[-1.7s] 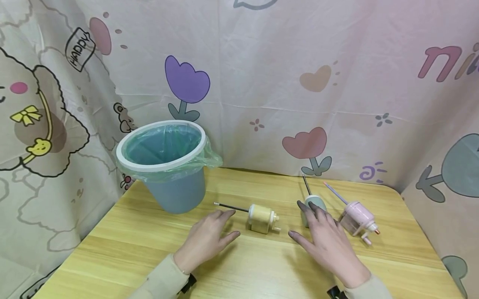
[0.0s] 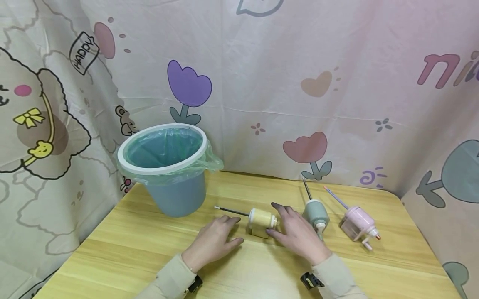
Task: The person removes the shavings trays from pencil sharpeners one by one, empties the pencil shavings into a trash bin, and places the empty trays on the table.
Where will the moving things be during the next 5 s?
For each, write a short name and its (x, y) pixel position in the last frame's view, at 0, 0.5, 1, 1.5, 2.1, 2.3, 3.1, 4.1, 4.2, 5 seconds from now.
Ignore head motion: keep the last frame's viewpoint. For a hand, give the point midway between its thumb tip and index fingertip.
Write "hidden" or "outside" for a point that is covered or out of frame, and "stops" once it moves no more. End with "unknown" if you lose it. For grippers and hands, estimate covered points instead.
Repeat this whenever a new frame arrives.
yellow pencil sharpener with pencil: (261, 222) (261, 222) (262, 223) (268, 222) (272, 226) (272, 227) (269, 231) stops
clear yellow shavings tray: (257, 232) (257, 232) (257, 233) (262, 233) (264, 237) (263, 239) (262, 243) stops
left hand: (236, 233) (237, 235) (237, 235) (240, 230) (249, 232) (251, 232) (253, 238) stops
right hand: (266, 218) (261, 222) (260, 225) (265, 225) (269, 230) (269, 230) (264, 235) stops

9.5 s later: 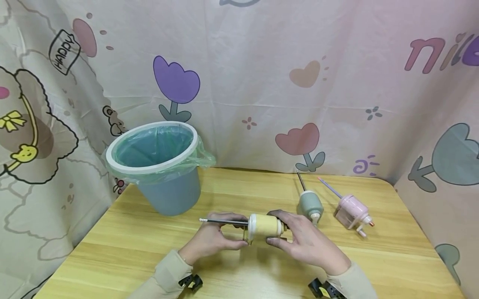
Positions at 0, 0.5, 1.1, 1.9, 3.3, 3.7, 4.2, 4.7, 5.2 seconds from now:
yellow pencil sharpener with pencil: (265, 226) (265, 226) (265, 225) (267, 224) (279, 214) stops
clear yellow shavings tray: (252, 238) (252, 238) (252, 237) (251, 235) (249, 227) stops
left hand: (245, 236) (245, 235) (244, 235) (244, 234) (237, 229) stops
right hand: (262, 231) (261, 231) (262, 231) (263, 230) (278, 217) (278, 217) (278, 218) (279, 221) (278, 222)

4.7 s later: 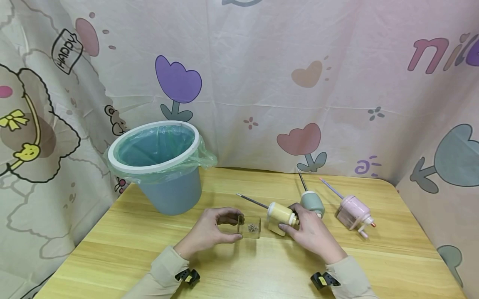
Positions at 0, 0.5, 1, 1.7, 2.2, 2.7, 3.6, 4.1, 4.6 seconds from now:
yellow pencil sharpener with pencil: (281, 217) (280, 218) (278, 219) (278, 219) (278, 221) (272, 237) stops
clear yellow shavings tray: (249, 227) (250, 228) (249, 226) (247, 225) (239, 217) (221, 204) (180, 178) (157, 164) (141, 155)
left hand: (239, 229) (239, 230) (238, 229) (237, 228) (227, 218) (207, 207) (165, 180) (140, 165) (122, 158)
right hand: (280, 221) (279, 222) (278, 224) (276, 225) (276, 218) (273, 199) (246, 168) (222, 155) (206, 147)

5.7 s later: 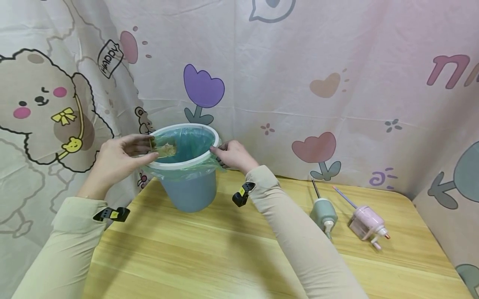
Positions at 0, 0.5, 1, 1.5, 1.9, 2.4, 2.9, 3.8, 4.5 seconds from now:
clear yellow shavings tray: (163, 147) (165, 146) (170, 145) (177, 143) (181, 143) (183, 143) (185, 145) (188, 147) (188, 150)
blue trash bin with green liner: (185, 167) (185, 167) (189, 168) (197, 170) (199, 171) stops
left hand: (148, 147) (150, 145) (154, 143) (164, 142) (168, 141) (170, 142) (175, 144) (182, 144) (186, 146)
right hand: (208, 154) (210, 155) (213, 157) (223, 159) stops

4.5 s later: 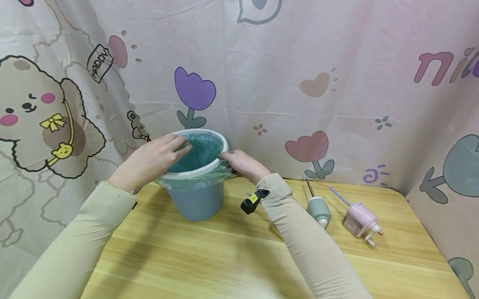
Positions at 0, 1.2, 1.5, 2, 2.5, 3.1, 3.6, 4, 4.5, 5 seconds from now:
clear yellow shavings tray: (180, 153) (175, 148) (174, 147) (178, 146) (192, 151) (218, 171) (230, 184) (235, 194) (237, 205) (241, 213)
left hand: (177, 149) (166, 148) (163, 147) (164, 147) (178, 153) (205, 173) (217, 186) (223, 197) (227, 209) (232, 219)
right hand: (215, 161) (210, 162) (210, 162) (214, 161) (227, 162) (242, 171) (251, 178) (256, 185) (263, 192) (267, 197)

